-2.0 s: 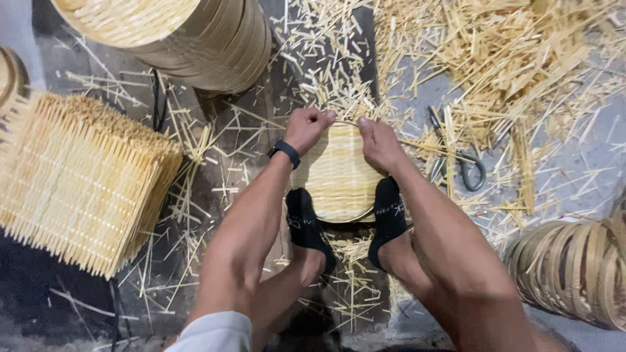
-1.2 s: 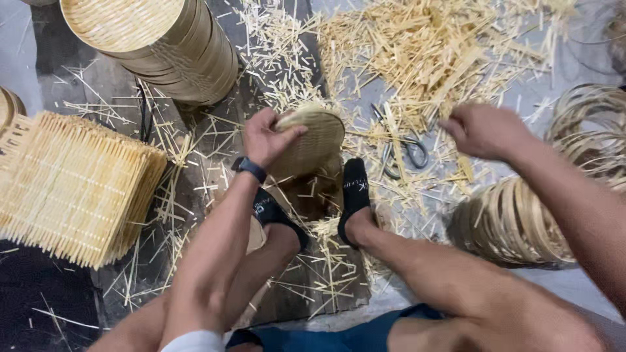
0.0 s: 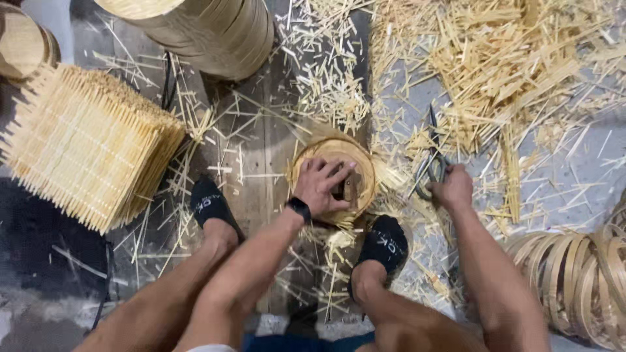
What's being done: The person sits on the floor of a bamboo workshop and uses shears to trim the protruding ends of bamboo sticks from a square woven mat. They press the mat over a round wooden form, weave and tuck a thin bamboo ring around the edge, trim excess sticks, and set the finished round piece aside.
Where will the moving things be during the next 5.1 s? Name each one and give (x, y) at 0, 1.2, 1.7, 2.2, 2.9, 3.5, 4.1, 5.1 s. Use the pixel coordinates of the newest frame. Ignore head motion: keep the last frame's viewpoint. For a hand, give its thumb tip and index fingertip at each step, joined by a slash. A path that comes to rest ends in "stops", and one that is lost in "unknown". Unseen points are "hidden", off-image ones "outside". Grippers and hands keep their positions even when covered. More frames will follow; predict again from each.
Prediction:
metal shears: (435, 156) (393, 182) (392, 171) (392, 166) (393, 170) (374, 162) (387, 172) (379, 166)
round woven bamboo tray: (335, 178) (329, 178) (333, 182) (334, 184) (333, 189) stops
left hand: (348, 207)/(354, 162) (352, 190)/(314, 149) (345, 204)/(331, 154) (356, 187)/(320, 151) (345, 217)/(345, 162) (322, 220)/(354, 181) (343, 224)/(348, 188) (342, 212)/(339, 165)
right hand: (424, 180)/(449, 164) (393, 195)/(415, 182) (404, 184)/(416, 177) (401, 176)/(416, 162) (407, 180)/(419, 179) (394, 179)/(406, 161) stops

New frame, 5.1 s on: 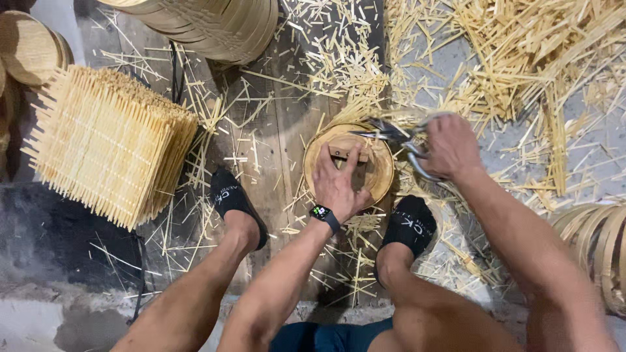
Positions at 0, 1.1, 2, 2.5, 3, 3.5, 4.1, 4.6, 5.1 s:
metal shears: (403, 140) (417, 146) (505, 108) (473, 157) (484, 142) stops
round wooden form: (350, 168) (350, 170) (350, 175) (357, 173) (357, 173) (357, 173) (370, 180) (362, 181) (362, 166)
round woven bamboo tray: (348, 168) (349, 170) (350, 175) (358, 170) (358, 170) (355, 177) (369, 177) (361, 179) (362, 165)
left hand: (365, 192)/(359, 141) (371, 199)/(362, 150) (368, 177)/(374, 146) (407, 70)/(381, 43) (446, 91)/(403, 66) (332, 131)/(326, 136) (361, 134)/(357, 127) (327, 163)/(317, 158) (338, 191)/(342, 186)
right hand: (419, 152)/(438, 132) (428, 151)/(440, 136) (473, 114)/(491, 119) (461, 154)/(462, 154) (463, 159)/(479, 161) (389, 163)/(393, 154) (393, 162)/(402, 157) (395, 179)/(399, 182) (388, 193)/(383, 193)

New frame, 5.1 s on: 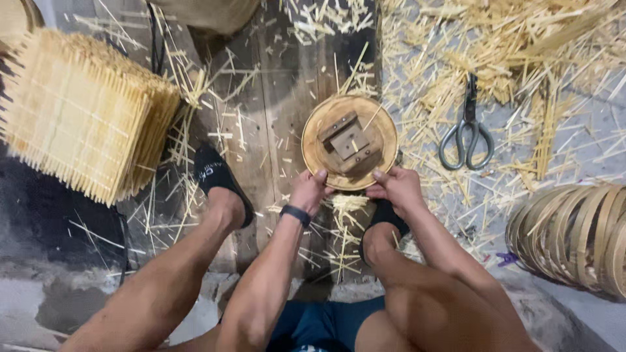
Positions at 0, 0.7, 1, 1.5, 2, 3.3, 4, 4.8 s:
round wooden form: (349, 142) (370, 137) (367, 137) (393, 149) (360, 141) (329, 125) stops
round woven bamboo tray: (349, 142) (354, 125) (360, 117) (304, 120) (272, 111) outside outside outside
left hand: (325, 169)/(329, 164) (345, 144)/(336, 118) (337, 120)/(337, 108) (258, 90)/(262, 93) (209, 77)/(227, 85) outside outside (161, 120)/(141, 103)
right hand: (374, 172)/(369, 172) (356, 143)/(389, 116) (352, 149)/(387, 120) (420, 162)/(411, 126) (389, 168)/(388, 137) (383, 168)/(383, 164) (384, 166)/(383, 163) (386, 161)/(383, 160)

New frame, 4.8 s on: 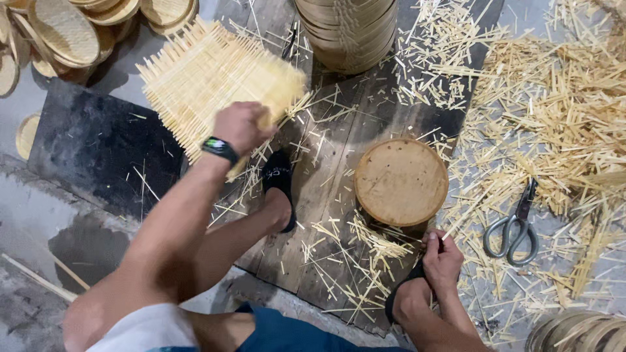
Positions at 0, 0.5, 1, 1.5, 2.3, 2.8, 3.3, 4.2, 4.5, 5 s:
square woven bamboo mat: (223, 96) (234, 102) (401, 162) (406, 189) stops
thin bamboo ring: hidden hidden hidden hidden outside outside (546, 229) (463, 331) (457, 292) (445, 208)
left hand: (266, 127)/(258, 108) (261, 145)/(254, 106) (371, 200)/(399, 194) (358, 177)/(352, 166) (324, 165)/(310, 147) (405, 177)/(407, 161) (442, 160)/(465, 172) (426, 179)/(427, 238) (442, 184)/(425, 222) (383, 139)/(373, 165)
right hand: (432, 235)/(428, 233) (432, 236)/(429, 232) (486, 226)/(465, 233) (439, 207)/(444, 203) outside outside outside (437, 245)/(451, 243) (468, 216)/(488, 210) (576, 201)/(542, 220)

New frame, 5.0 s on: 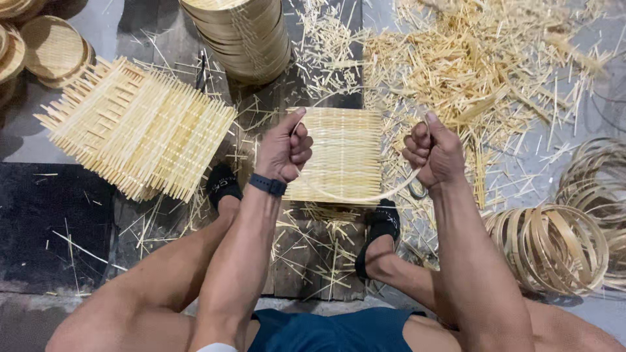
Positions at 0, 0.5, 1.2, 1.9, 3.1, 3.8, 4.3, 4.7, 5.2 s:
metal shears: (418, 184) (418, 184) (418, 184) (418, 184) (418, 184) (418, 184) (423, 170) (421, 178) (393, 186)
square woven bamboo mat: (333, 154) (333, 154) (333, 154) (333, 154) (341, 144) (333, 156) (333, 169) (333, 160) (339, 157)
thin bamboo ring: (360, 147) (343, 145) (332, 162) (332, 161) (339, 157) (332, 164) (329, 170) (329, 168) (335, 165)
left hand: (300, 109)/(298, 131) (283, 117)/(294, 114) (294, 160)/(289, 156) (298, 161)/(293, 157) (330, 122)/(330, 122) (336, 136)/(329, 130) (305, 195)/(318, 183) (350, 174)/(326, 145) (355, 180)/(345, 150)
right hand: (433, 112)/(421, 133) (404, 131)/(392, 135) (370, 158)/(372, 151) (369, 155)/(374, 151) (315, 200)/(315, 166) (375, 119)/(367, 125) (424, 184)/(434, 177) (414, 190)/(422, 184) (394, 190)/(408, 178)

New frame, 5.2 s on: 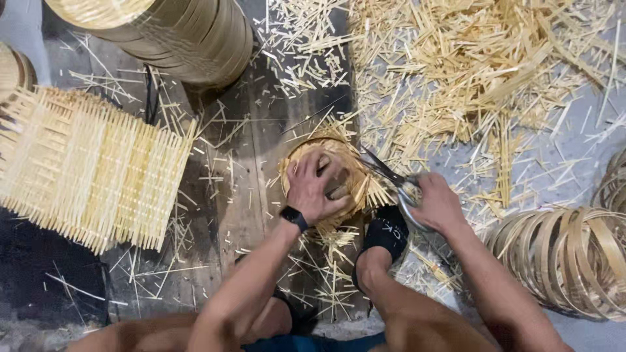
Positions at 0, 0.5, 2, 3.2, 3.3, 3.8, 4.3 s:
metal shears: (399, 184) (380, 165) (368, 164) (368, 161) (368, 162) (367, 158) (374, 160)
left hand: (349, 196)/(335, 158) (349, 199)/(331, 156) (345, 208)/(351, 167) (338, 206)/(333, 164) (335, 211)/(335, 168) (345, 192)/(319, 153) (346, 202)/(332, 166)
right hand: (399, 198)/(416, 179) (397, 172)/(411, 158) (388, 163)/(402, 151) (385, 164)/(397, 152) (388, 174)/(398, 164) (388, 161)/(397, 156) (391, 156)/(401, 155)

